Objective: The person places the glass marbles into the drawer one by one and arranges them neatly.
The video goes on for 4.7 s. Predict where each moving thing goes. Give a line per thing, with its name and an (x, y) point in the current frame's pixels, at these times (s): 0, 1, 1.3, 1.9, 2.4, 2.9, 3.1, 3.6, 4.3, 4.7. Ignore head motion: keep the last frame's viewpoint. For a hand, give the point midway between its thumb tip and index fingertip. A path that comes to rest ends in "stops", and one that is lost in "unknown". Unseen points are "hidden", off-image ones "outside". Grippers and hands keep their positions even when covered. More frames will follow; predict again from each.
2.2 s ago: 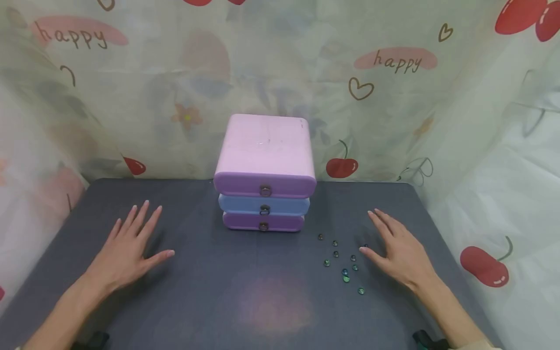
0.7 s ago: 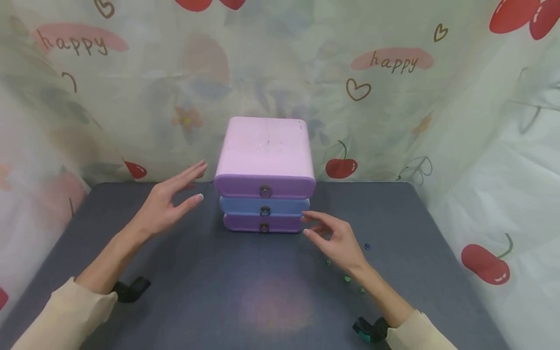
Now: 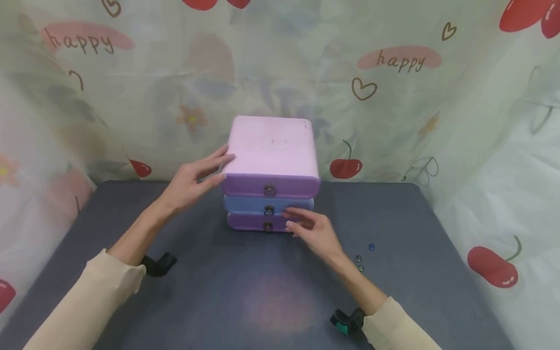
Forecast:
blue plastic drawer: (268, 205) (269, 205) (268, 204) (268, 208) (269, 213) (271, 219) (271, 220) (272, 223) (273, 230) (273, 232)
right hand: (286, 216) (266, 214) (264, 212) (264, 219) (265, 227) (267, 235) (268, 238) (268, 246) (268, 258) (269, 263)

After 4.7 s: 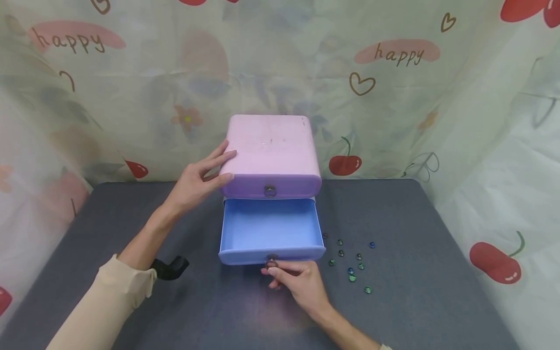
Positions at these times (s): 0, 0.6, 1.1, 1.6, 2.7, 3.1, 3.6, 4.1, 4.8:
right hand: (268, 263) (267, 269) (267, 272) (268, 274) (298, 277) (313, 273) (331, 260) (343, 248) (360, 234)

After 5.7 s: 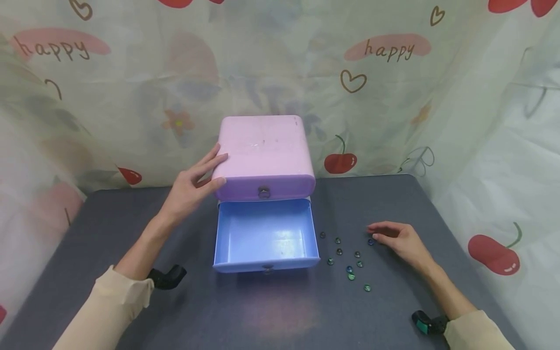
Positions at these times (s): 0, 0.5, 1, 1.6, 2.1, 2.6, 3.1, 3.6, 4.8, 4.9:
blue glass marble: (371, 241) (370, 241) (369, 241) (369, 240) (366, 232) (358, 226) (345, 221) (329, 214) (283, 216) (280, 216)
right hand: (368, 230) (367, 236) (364, 239) (365, 237) (362, 231) (354, 225) (342, 221) (326, 216) (281, 217) (279, 218)

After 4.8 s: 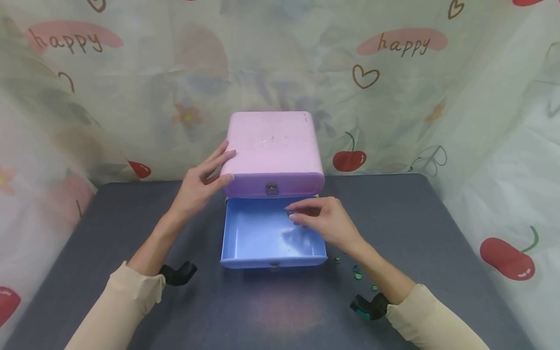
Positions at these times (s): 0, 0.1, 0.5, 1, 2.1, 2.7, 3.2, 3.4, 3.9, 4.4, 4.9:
blue glass marble: (291, 213) (287, 213) (278, 215) (267, 217) (253, 219) (252, 225) (252, 227) (244, 241) hidden hidden hidden
right hand: (289, 214) (286, 215) (278, 216) (266, 219) (254, 220) (255, 225) (254, 227) (254, 227) (254, 224) (266, 216) (286, 214)

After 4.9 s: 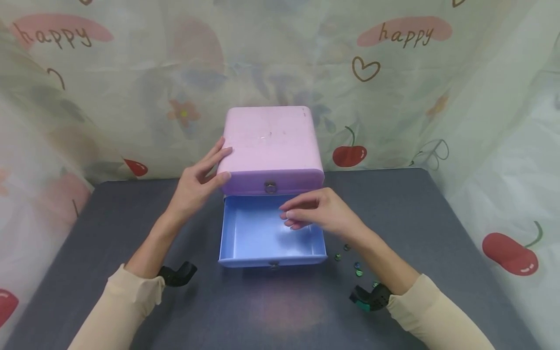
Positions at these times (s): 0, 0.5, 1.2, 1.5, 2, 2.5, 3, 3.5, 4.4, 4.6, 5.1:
right hand: (285, 213) (309, 210) (338, 220) (349, 226) (360, 239) (366, 252) (371, 263) (374, 274) (369, 279) (369, 279) (369, 272)

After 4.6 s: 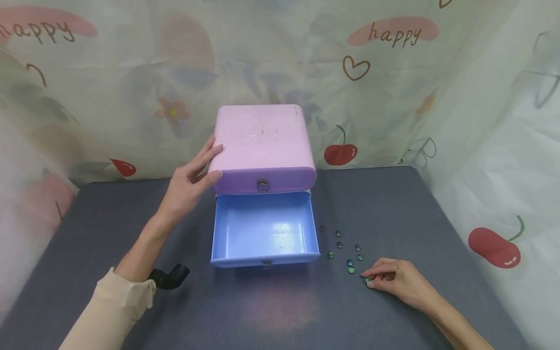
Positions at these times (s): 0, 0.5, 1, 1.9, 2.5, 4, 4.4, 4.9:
green glass marble: (366, 280) (365, 272) (363, 267) (348, 251) (334, 239) (299, 209) (287, 209) (271, 210)
right hand: (361, 275) (361, 269) (359, 265) (344, 251) (331, 237) (299, 211) (286, 211) (272, 211)

